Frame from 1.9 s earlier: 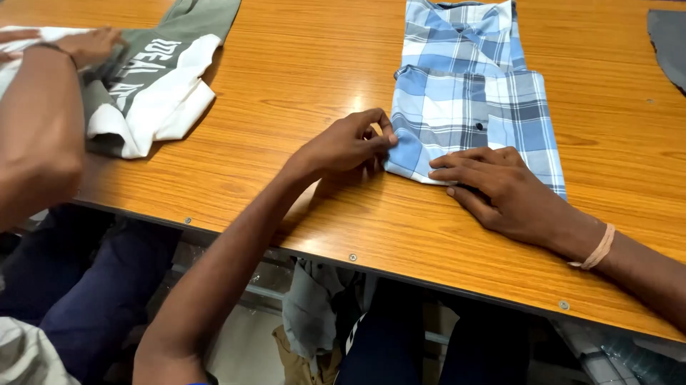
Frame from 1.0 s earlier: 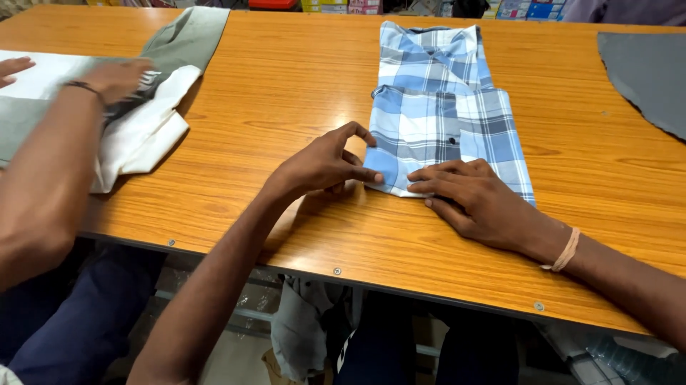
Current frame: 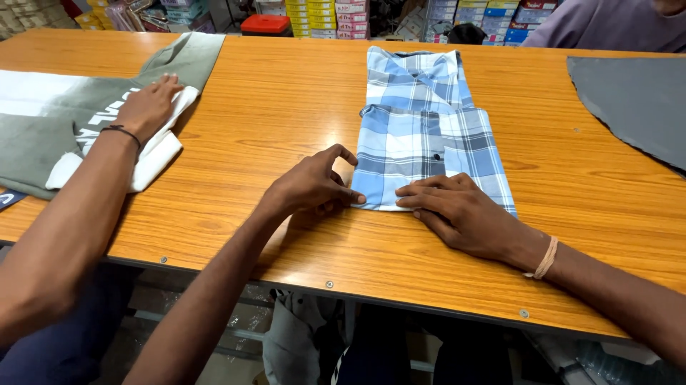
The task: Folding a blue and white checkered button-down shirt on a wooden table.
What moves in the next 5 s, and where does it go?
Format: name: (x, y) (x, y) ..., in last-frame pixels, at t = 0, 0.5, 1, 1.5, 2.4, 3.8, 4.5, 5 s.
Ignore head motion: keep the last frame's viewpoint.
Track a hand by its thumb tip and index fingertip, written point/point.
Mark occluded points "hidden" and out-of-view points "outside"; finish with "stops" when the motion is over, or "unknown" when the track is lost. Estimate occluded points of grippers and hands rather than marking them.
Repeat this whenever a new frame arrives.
left hand: (364, 203)/(349, 167) (360, 206)/(356, 163) (399, 197)/(392, 143) (406, 177)/(395, 143) (434, 170)/(421, 130) (431, 149)/(416, 126) (429, 152)/(413, 122) (432, 152)/(413, 121)
right hand: (417, 218)/(401, 208) (417, 219)/(402, 205) (418, 217)/(423, 166) (440, 180)/(439, 146) (441, 183)/(448, 149) (439, 196)/(451, 159) (450, 173)/(454, 156) (468, 162)/(473, 139)

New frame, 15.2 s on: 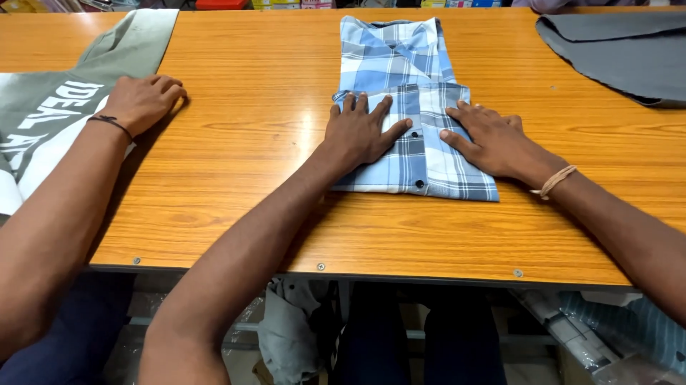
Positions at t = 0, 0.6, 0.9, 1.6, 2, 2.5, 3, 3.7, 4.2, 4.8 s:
right hand: (445, 138)/(451, 112) (444, 138)/(450, 113) (444, 137)/(451, 111) (444, 136)/(451, 111) (444, 137)/(451, 111) (444, 138)/(451, 112) (444, 139)/(451, 114) (444, 140)/(451, 115) (445, 142)/(452, 116) (421, 165)/(413, 120)

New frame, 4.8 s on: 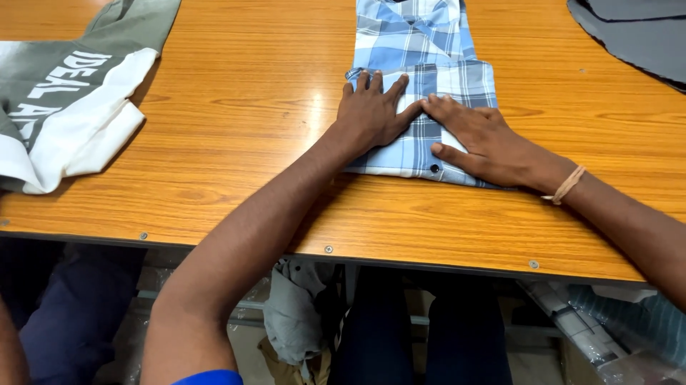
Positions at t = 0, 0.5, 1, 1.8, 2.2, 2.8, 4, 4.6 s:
left hand: (424, 108)/(405, 73) (425, 110)/(405, 75) (425, 110)/(404, 77) (427, 111)/(406, 77) (440, 110)/(419, 84) (438, 116)/(427, 85) (417, 106)/(396, 70) (419, 106)/(401, 72)
right hand: (439, 148)/(430, 101) (449, 136)/(455, 96) (447, 136)/(446, 95) (455, 133)/(457, 96) (441, 133)/(444, 86) (444, 139)/(447, 96) (451, 129)/(457, 94) (450, 130)/(456, 95)

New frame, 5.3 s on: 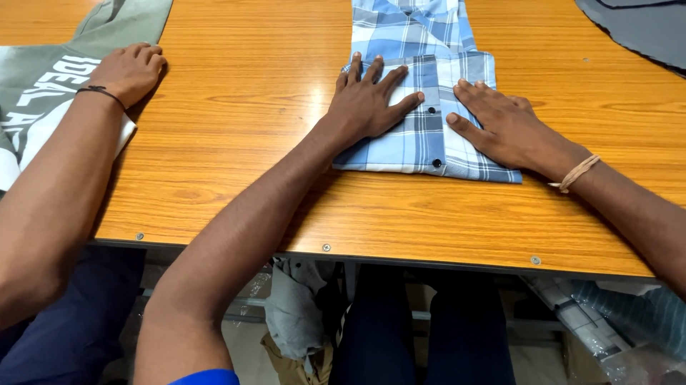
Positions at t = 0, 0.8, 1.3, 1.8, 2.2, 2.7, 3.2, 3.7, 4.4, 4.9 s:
left hand: (422, 100)/(405, 67) (442, 116)/(438, 87) (433, 99)/(416, 70) (443, 118)/(447, 90) (428, 97)/(416, 73) (438, 118)/(456, 92) (442, 105)/(438, 82) (441, 117)/(441, 91) (418, 110)/(436, 81) (416, 93)/(399, 64)
right hand: (454, 124)/(460, 88) (452, 126)/(460, 88) (458, 119)/(481, 85) (445, 125)/(449, 86) (449, 123)/(467, 88) (445, 126)/(447, 89) (450, 121)/(455, 89) (447, 123)/(451, 90) (433, 127)/(439, 78) (447, 121)/(451, 88)

